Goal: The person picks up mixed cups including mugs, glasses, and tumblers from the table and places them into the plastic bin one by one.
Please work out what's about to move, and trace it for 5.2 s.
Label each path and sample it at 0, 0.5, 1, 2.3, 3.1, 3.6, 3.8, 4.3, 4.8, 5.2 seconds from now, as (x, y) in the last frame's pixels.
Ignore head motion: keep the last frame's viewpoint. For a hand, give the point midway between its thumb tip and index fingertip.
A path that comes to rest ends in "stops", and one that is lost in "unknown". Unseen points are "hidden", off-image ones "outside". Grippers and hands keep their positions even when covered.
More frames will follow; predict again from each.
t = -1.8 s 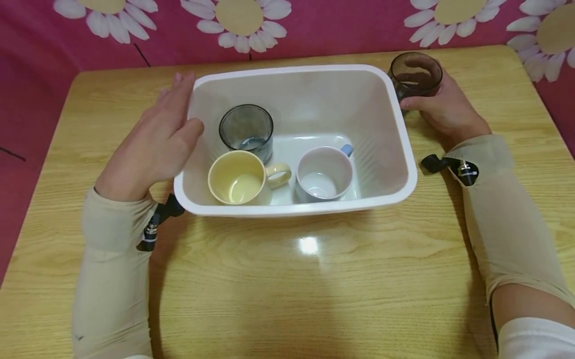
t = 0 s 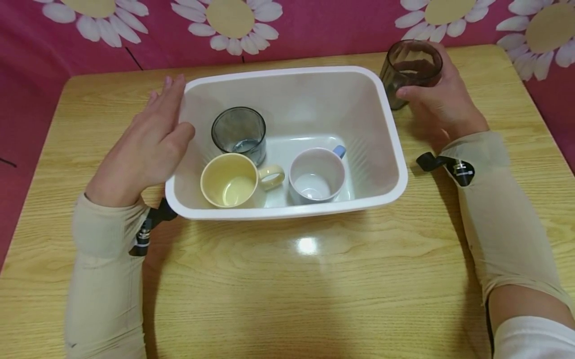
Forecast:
tall smoky gray glass tumbler: (410, 72) (415, 63) (420, 54) (437, 39) (435, 41) (421, 34) (402, 33) (373, 48) (355, 65) (338, 77)
right hand: (403, 76) (408, 65) (410, 55) (429, 46) (427, 48) (408, 38) (394, 41) (366, 60) (349, 77) (336, 92)

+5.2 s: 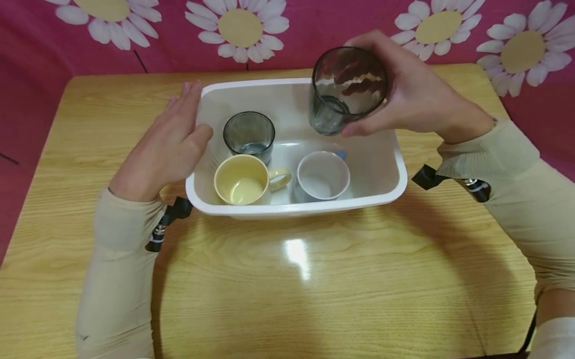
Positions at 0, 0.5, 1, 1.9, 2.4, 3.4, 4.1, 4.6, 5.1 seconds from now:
tall smoky gray glass tumbler: (345, 89) (335, 99) (326, 109) (319, 115) (315, 118) (307, 127) (302, 134) (307, 133) (312, 134)
right hand: (342, 102) (333, 111) (325, 119) (321, 124) (317, 126) (315, 133) (318, 142) (329, 149) (338, 148)

